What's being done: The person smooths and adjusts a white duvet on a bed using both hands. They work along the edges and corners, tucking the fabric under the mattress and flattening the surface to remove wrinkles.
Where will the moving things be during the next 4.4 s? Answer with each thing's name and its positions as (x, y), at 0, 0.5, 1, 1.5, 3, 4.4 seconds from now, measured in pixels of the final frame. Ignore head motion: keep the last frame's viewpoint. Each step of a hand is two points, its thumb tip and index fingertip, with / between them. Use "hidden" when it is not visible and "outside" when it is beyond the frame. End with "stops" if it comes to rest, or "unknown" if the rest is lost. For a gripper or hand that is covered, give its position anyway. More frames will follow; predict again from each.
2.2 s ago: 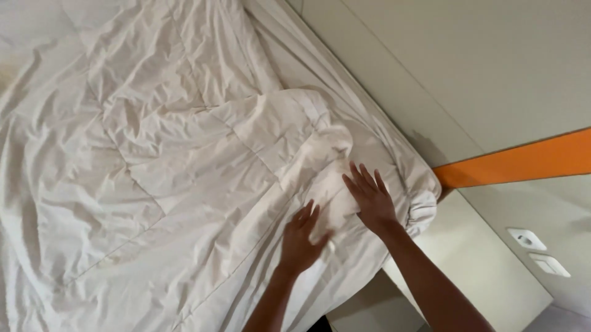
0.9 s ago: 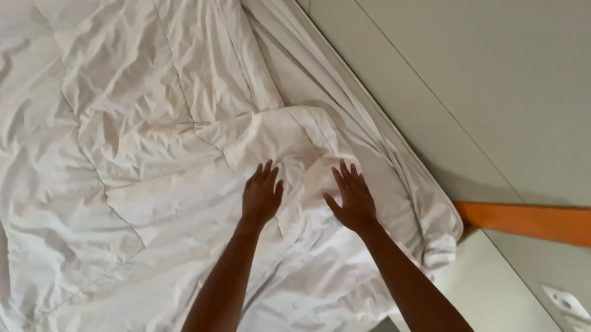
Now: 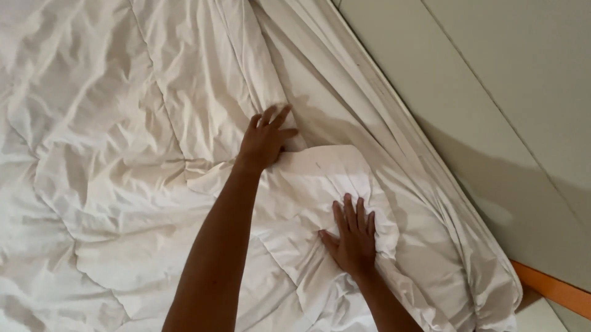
white quilted duvet: (148, 184) (152, 163) (155, 177) (157, 202) (178, 263) outside
left hand: (279, 146)/(294, 133) (259, 91)/(260, 61) (296, 155)/(290, 122) (291, 185)/(283, 162) (370, 307)/(370, 280) outside
right hand: (321, 232)/(337, 202) (324, 233)/(340, 203) (319, 233)/(334, 205) (332, 223)/(351, 197) outside/(417, 310) outside

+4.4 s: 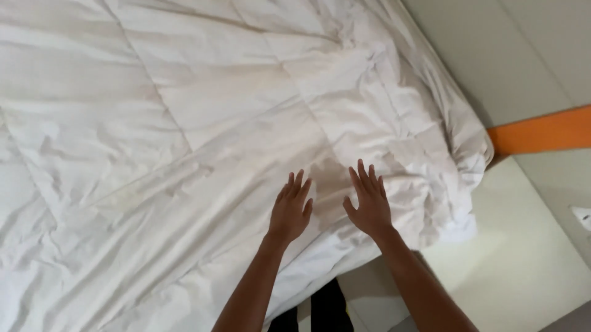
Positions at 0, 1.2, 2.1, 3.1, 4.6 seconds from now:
white quilted duvet: (194, 138) (119, 199) (6, 276) outside outside
left hand: (310, 200)/(309, 179) (240, 268)/(241, 244) outside outside outside
right hand: (347, 198)/(352, 167) (282, 263)/(276, 238) outside outside outside

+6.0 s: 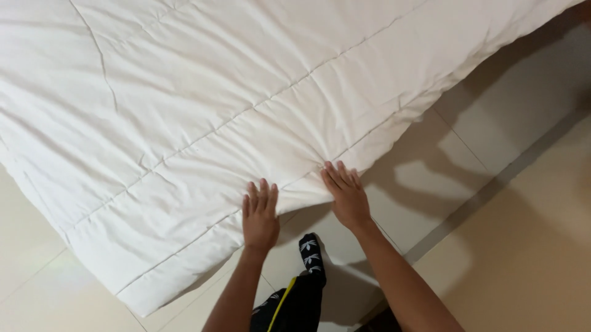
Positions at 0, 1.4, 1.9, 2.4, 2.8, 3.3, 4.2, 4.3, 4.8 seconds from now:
white quilted duvet: (222, 101) (182, 129) (178, 144) (166, 167) (143, 185) (76, 182) outside stops
left hand: (271, 213)/(273, 184) (210, 259)/(207, 240) (212, 290)/(215, 269) (167, 307)/(155, 281) (151, 320)/(148, 300) outside outside outside outside
right hand: (340, 193)/(322, 169) (286, 231)/(269, 207) (290, 246)/(278, 229) (213, 289)/(200, 256) (204, 295)/(188, 275) outside outside outside outside

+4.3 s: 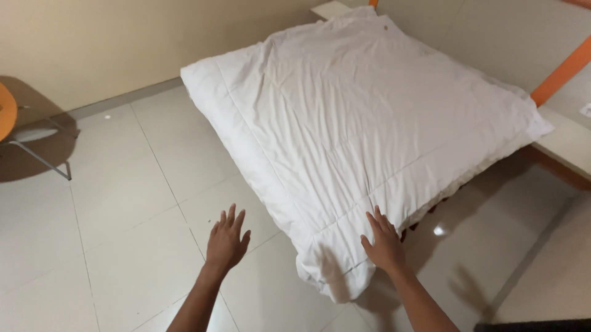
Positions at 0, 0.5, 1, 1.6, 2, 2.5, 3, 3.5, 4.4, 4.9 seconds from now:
left hand: (248, 233)/(241, 210) (238, 190)/(231, 170) (234, 155)/(225, 138) (224, 121)/(215, 105) (212, 90)/(204, 76) (201, 61)/(194, 50) (197, 43)/(192, 33) (186, 22)/(183, 14) outside outside
right hand: (362, 238)/(368, 213) (357, 190)/(362, 168) (344, 148)/(346, 128) (321, 113)/(324, 94) (295, 90)/(297, 73) (271, 70)/(273, 55) (264, 49)/(267, 36) (251, 34)/(255, 23) (260, 15)/(267, 6) (270, 13)/(279, 6)

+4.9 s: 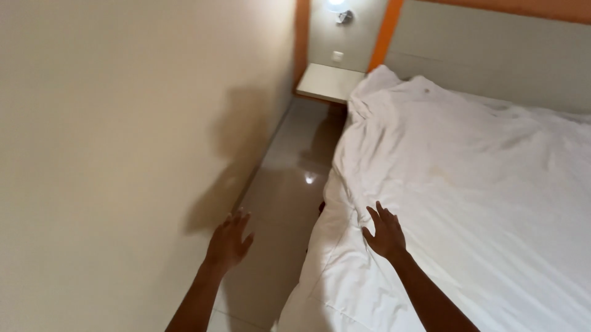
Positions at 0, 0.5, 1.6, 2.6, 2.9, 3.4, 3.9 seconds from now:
white quilted duvet: (466, 207) (466, 207) (466, 207) (466, 207) (427, 229) (423, 231) (433, 215)
left hand: (252, 234)/(246, 213) (259, 196)/(262, 180) (315, 189)/(322, 180) (353, 226)/(370, 216) (352, 237)/(368, 216) (356, 232)/(369, 212) (366, 216)/(375, 207)
right hand: (363, 229)/(370, 206) (353, 228)/(366, 210) (363, 233)/(379, 223) (352, 251)/(387, 246) (349, 248)/(382, 243) (356, 238)/(379, 234) (364, 230)/(386, 223)

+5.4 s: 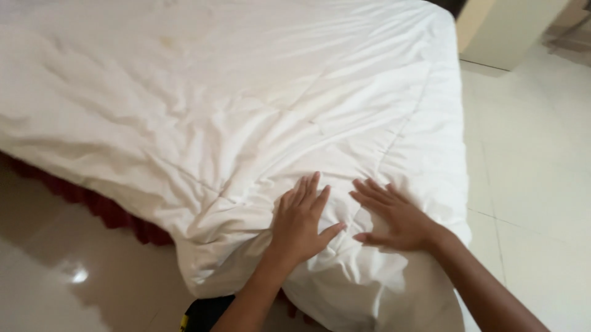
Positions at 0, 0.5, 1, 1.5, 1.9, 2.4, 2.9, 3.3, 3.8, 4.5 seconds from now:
white quilted duvet: (259, 115) (278, 103) (262, 103) (284, 115) (304, 123) (329, 130) (297, 123) (259, 111) (285, 111) (281, 108)
left hand: (343, 226)/(326, 186) (346, 223)/(348, 207) (374, 251)/(362, 212) (405, 293)/(412, 235) (416, 272)/(426, 250) (461, 306)/(461, 281) (373, 233)/(368, 206) (289, 202)/(282, 178) (239, 229)/(239, 176) (214, 218)/(225, 196)
right hand: (357, 239)/(351, 188) (365, 210)/(357, 191) (377, 225)/(368, 204) (412, 274)/(417, 226) (431, 275)/(421, 244) (469, 305)/(461, 281) (403, 249)/(411, 212) (308, 223)/(308, 186) (271, 225)/(267, 176) (265, 225)/(246, 201)

